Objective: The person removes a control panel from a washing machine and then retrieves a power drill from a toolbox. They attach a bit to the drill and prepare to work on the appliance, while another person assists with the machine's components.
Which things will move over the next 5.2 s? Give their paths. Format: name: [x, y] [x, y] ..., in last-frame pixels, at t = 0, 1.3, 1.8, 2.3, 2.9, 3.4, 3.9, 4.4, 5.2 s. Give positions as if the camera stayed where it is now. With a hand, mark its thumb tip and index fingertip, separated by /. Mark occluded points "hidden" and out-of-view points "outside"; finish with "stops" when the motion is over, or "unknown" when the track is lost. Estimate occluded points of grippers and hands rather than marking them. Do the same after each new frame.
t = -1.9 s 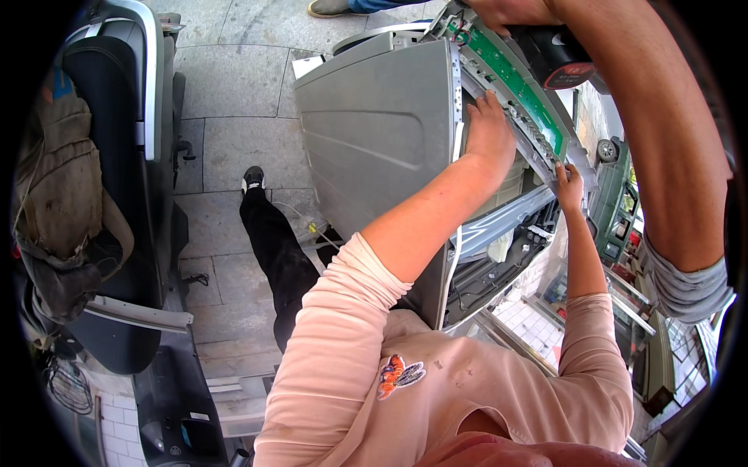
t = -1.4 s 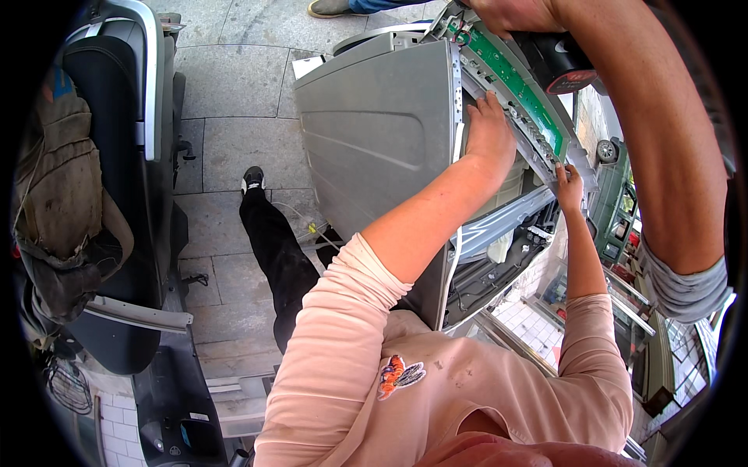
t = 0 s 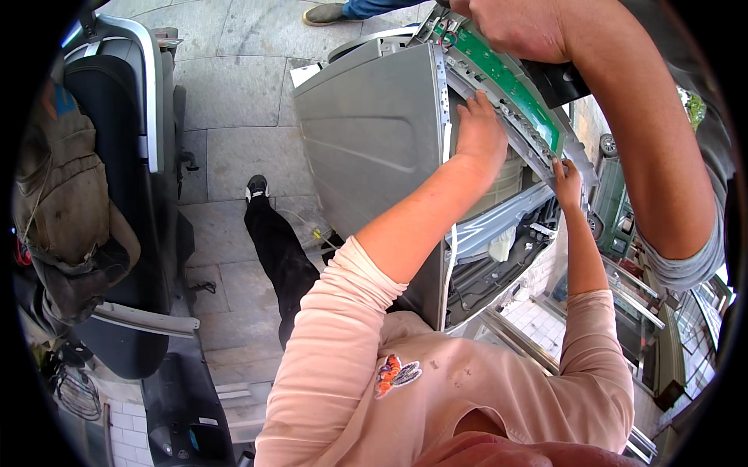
grey control panel with green circuit board: [518, 92] [515, 113] [517, 110] [516, 106] [514, 104] [535, 97] [605, 144] [551, 213] [422, 466]
left hand: [488, 135]/[485, 107] [468, 156]/[467, 152] [470, 153]/[466, 149] [470, 151]/[463, 152] [472, 153]/[467, 154] [470, 153]/[462, 152] [476, 151]/[467, 151] [407, 337]/[402, 308] outside/[381, 463]
right hand: [555, 159]/[562, 162] [544, 152]/[549, 157] [542, 151]/[546, 157] [545, 153]/[549, 157] [544, 152]/[549, 153] [559, 156]/[560, 170] [607, 221]/[600, 230] [594, 267]/[596, 262] [484, 455]/[489, 452]

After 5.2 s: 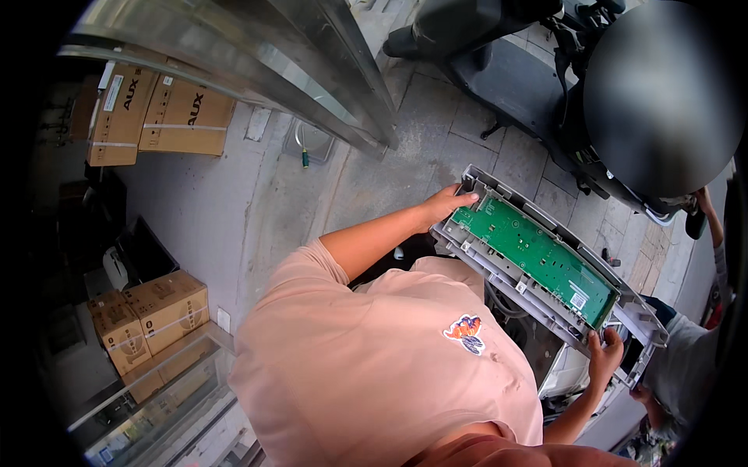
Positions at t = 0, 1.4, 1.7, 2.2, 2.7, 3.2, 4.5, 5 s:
grey control panel with green circuit board: [547, 263] [227, 234] [163, 209] [78, 182] [92, 109] [95, 108] hidden hidden
left hand: [476, 197]/[480, 196] [205, 288]/[211, 286] [167, 286]/[171, 278] [89, 231]/[90, 223] [90, 143]/[91, 139] [82, 146]/[86, 146] [297, 249]/[305, 240] [354, 199]/[358, 191]
right hand: [591, 335]/[601, 334] [293, 241]/[300, 232] [288, 215]/[295, 205] [242, 181]/[249, 172] [201, 219]/[210, 212] [191, 233]/[200, 228] [304, 377]/[312, 377] [365, 378]/[373, 376]

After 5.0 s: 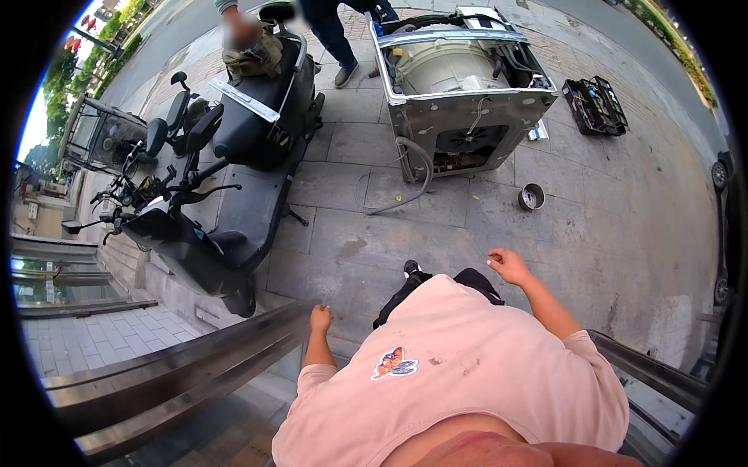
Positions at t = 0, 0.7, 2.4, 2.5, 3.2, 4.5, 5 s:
left hand: [330, 307]/[327, 306] [375, 189]/[371, 186] [419, 78]/[410, 65] [427, 76]/[420, 61] [588, 181]/[580, 179] [705, 206]/[703, 205] [726, 247]/[725, 246]
right hand: [490, 265]/[491, 258] [516, 203]/[516, 201] [542, 266]/[541, 268] [544, 272]/[543, 276] [670, 274]/[667, 274] [715, 283]/[712, 284] [712, 312]/[712, 307]

